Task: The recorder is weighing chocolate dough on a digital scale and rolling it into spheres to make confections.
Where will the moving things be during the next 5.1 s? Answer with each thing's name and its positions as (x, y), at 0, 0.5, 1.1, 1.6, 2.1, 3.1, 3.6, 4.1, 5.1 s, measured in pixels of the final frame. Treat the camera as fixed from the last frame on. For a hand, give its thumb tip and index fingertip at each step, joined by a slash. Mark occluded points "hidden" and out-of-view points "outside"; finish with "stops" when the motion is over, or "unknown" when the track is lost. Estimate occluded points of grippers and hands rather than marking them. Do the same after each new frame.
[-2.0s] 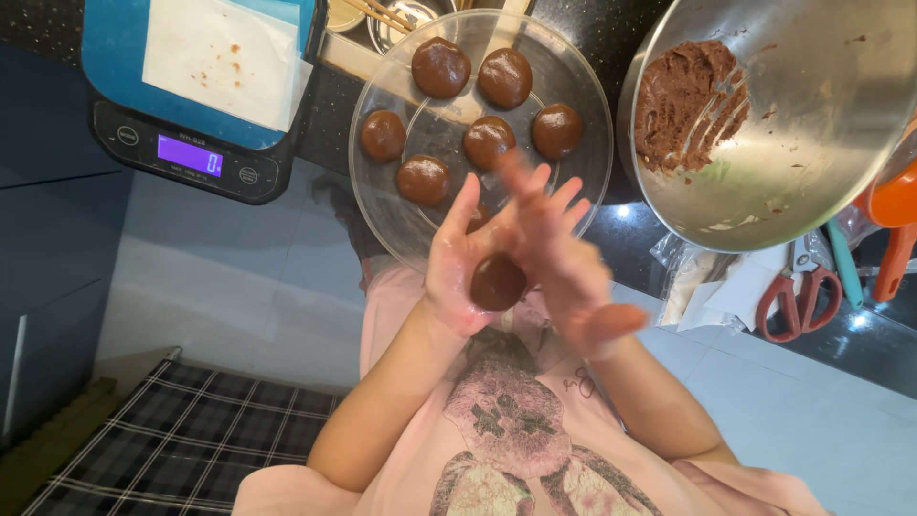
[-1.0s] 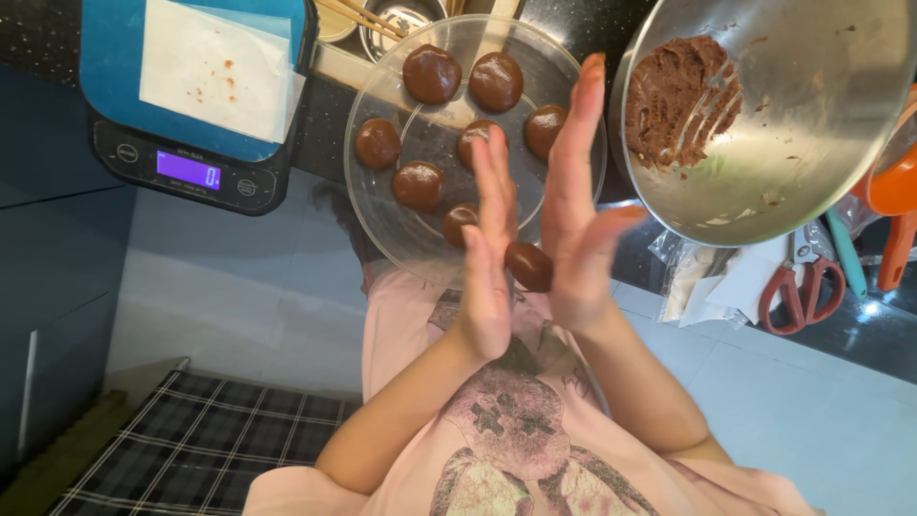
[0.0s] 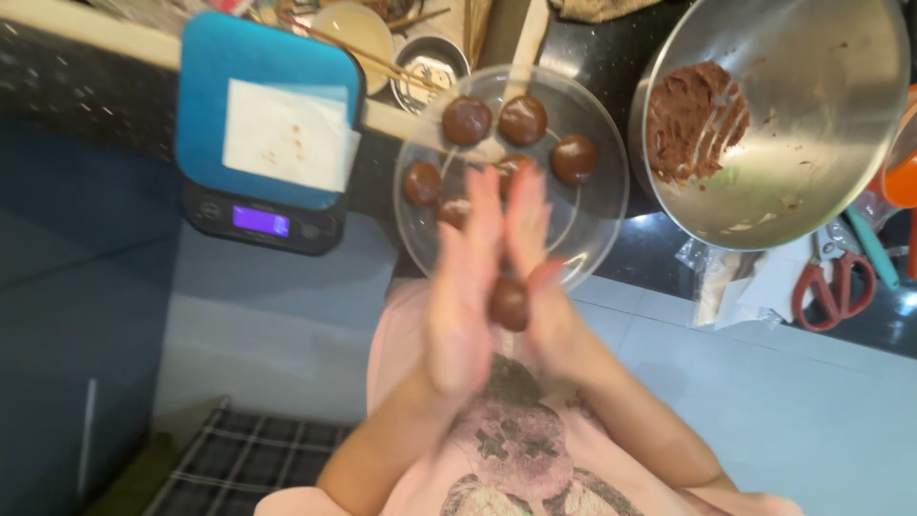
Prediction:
glossy chocolate dough ball: (509, 302) (511, 296) (455, 266) (454, 263) (434, 251) (467, 228) (477, 237) (440, 165) (450, 162)
left hand: (445, 224)/(484, 165) (450, 233)/(480, 174) (398, 187)/(447, 139) (394, 181)/(458, 131) (350, 189)/(422, 111) (399, 212)/(476, 186) (417, 248)/(431, 186) (309, 231)/(330, 160) (291, 225)/(319, 160)
right hand: (561, 271)/(529, 174) (609, 259)/(575, 121) (532, 275)/(519, 128) (591, 258)/(553, 123) (536, 242)/(521, 151) (548, 223)/(538, 167) (482, 248)/(480, 207) (437, 175)/(445, 125) (456, 165)/(466, 132)

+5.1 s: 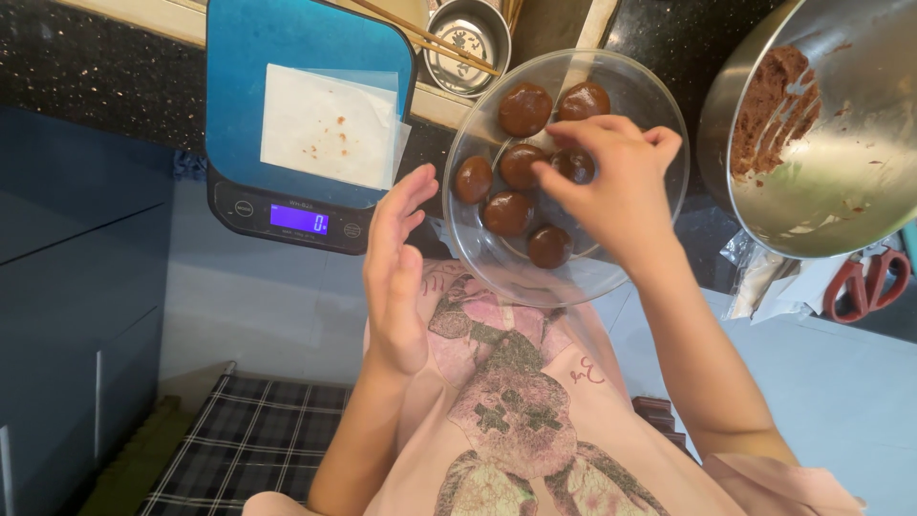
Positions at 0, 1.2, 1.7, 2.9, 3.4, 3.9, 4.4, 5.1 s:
glossy chocolate dough ball: (507, 214) (507, 214) (507, 214) (507, 214) (507, 214) (518, 215) (498, 228) (484, 232)
left hand: (406, 247)/(416, 169) (498, 269)/(482, 229) (496, 265)/(481, 224) (490, 262)/(485, 230) (489, 262)/(485, 229) (478, 254)/(472, 223) (462, 257)/(454, 224) (500, 259)/(485, 220)
right hand: (540, 169)/(552, 134) (552, 236)/(553, 195) (527, 240)/(538, 203) (524, 237)/(539, 196) (511, 238)/(533, 201) (524, 229)/(566, 179) (512, 233)/(526, 176) (535, 246)/(531, 189)

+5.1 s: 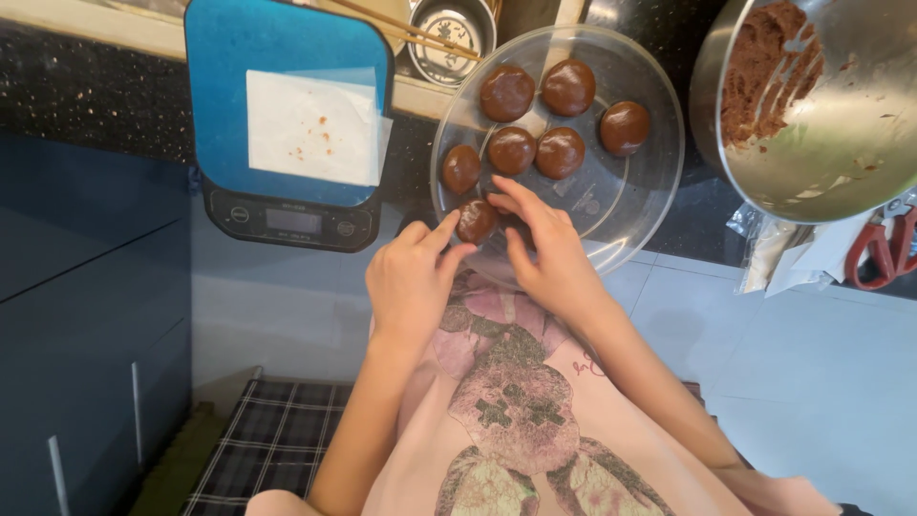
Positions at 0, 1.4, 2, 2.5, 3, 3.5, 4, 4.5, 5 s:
chocolate dough portion: hidden (710, 108) (759, 108) (712, 176) (372, 168) (284, 135) (297, 128) stops
glossy chocolate dough ball: (527, 239) (547, 233) stops
left hand: (476, 252)/(457, 212) (758, 103)/(753, 63) (753, 103)/(747, 57) (758, 169)/(756, 124) (349, 187)/(334, 145) (230, 152)/(203, 116) (135, 188)/(108, 154) (216, 186)/(195, 147) (669, 196)/(689, 159)
right hand: (510, 236)/(500, 178) (746, 139)/(746, 95) (798, 134)/(792, 97) (795, 184)/(808, 156) (393, 173)/(425, 93) (380, 148)/(396, 94) (356, 149)/(358, 104) (416, 171)/(435, 112) (818, 143)/(866, 100)

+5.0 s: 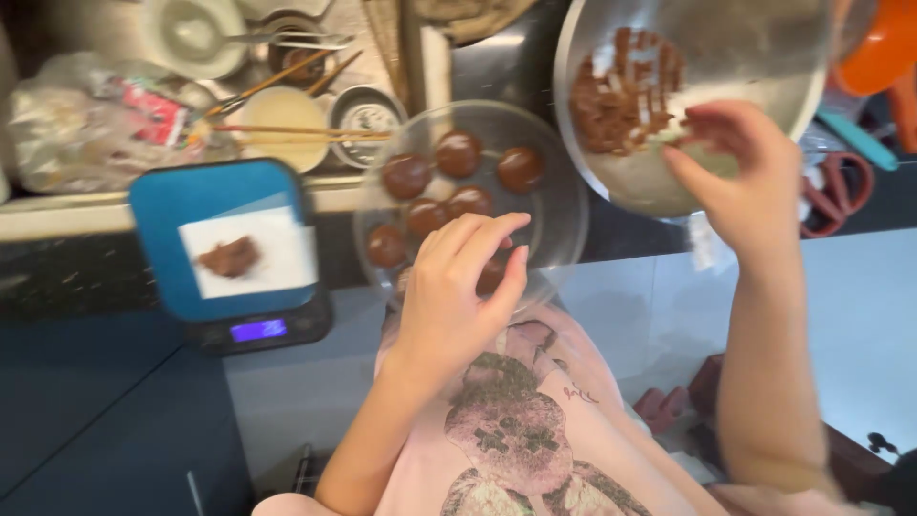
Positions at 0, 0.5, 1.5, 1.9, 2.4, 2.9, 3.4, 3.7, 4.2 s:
small pinch of chocolate dough: hidden (603, 108) (243, 274) (171, 253) (217, 239) (266, 253) (485, 198) (637, 160) (724, 137)
left hand: (518, 254)/(520, 223) (642, 195)/(646, 160) (194, 343)/(168, 318) (204, 319)/(174, 275) (188, 321)/(144, 287) (117, 355)/(83, 333) (153, 344)/(127, 318) (349, 309)/(342, 279) (526, 262)/(532, 226)
right hand: (664, 158)/(687, 116) (602, 122)/(602, 99) (262, 281)/(251, 233) (201, 278)/(166, 246) (224, 241)/(205, 188) (277, 265)/(276, 215) (355, 240)/(353, 220) (676, 182)/(652, 165) (703, 141)/(724, 142)

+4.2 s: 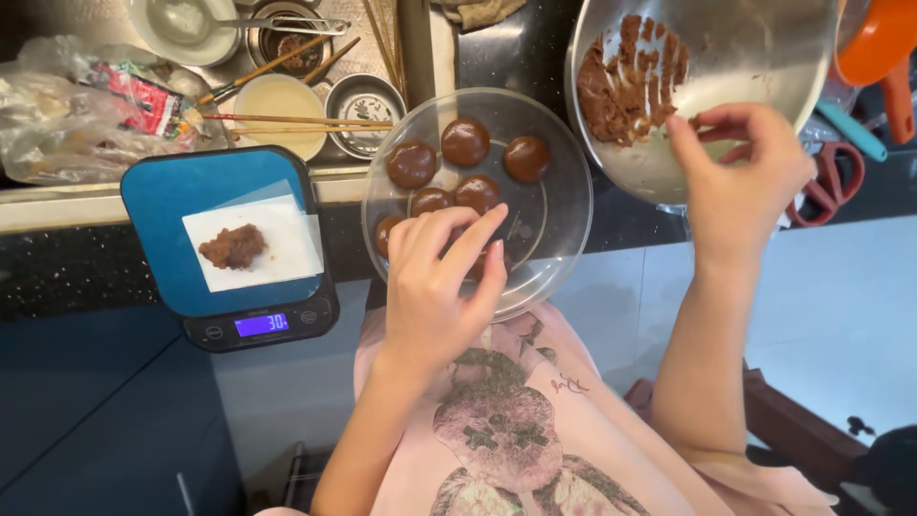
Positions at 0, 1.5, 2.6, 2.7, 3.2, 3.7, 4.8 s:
chocolate dough portion: (234, 247) (289, 258) (470, 344) (511, 312) (531, 322) (552, 332) (536, 334)
left hand: (495, 250)/(499, 212) (144, 329)/(141, 289) (405, 301)/(415, 217) (433, 293)/(462, 231) (451, 306)/(467, 242) (475, 328)/(485, 261) (456, 322)/(485, 256)
right hand: (673, 127)/(693, 128) (245, 292)/(241, 224) (493, 349)/(439, 249) (519, 281)/(473, 205) (568, 405)/(485, 264) (574, 324)/(500, 233) (567, 340)/(502, 226)

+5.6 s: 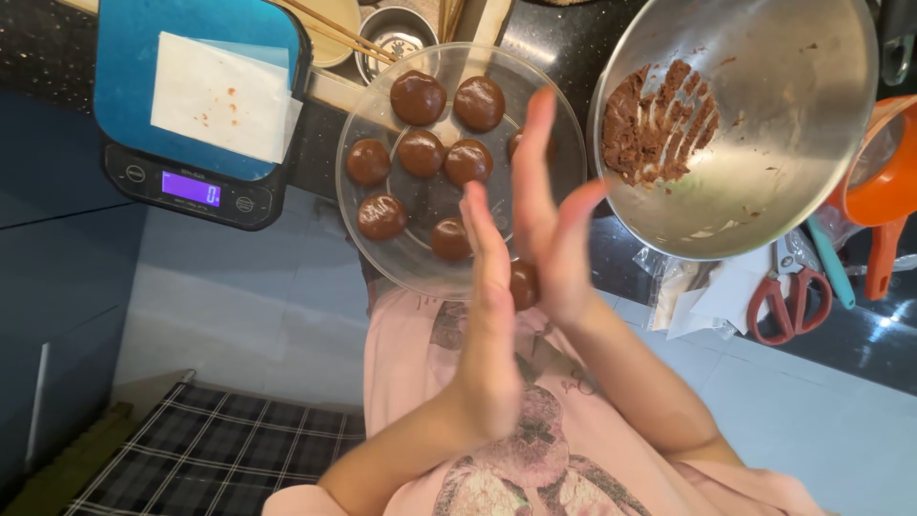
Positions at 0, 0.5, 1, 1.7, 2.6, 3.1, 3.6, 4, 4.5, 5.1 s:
chocolate dough portion: (521, 284) (505, 278) (500, 279) (495, 280) (494, 285) (471, 272) (485, 246) (526, 219) (530, 202) (539, 190)
left hand: (461, 275)/(447, 187) (452, 222)/(480, 176) (468, 205)/(544, 163) (465, 190)/(551, 179) (456, 185)/(550, 172) (421, 189)/(494, 156) (412, 261)/(376, 164) (438, 242)/(406, 194) (462, 253)/(458, 222) (465, 253)/(463, 222)
right hand: (596, 207)/(532, 110) (589, 265)/(539, 132) (483, 356)/(486, 185) (606, 302)/(587, 133) (615, 326)/(567, 179) (556, 279)/(558, 169) (499, 255)/(497, 214) (525, 227)/(545, 171) (529, 214)/(561, 145) (536, 209)/(568, 140)

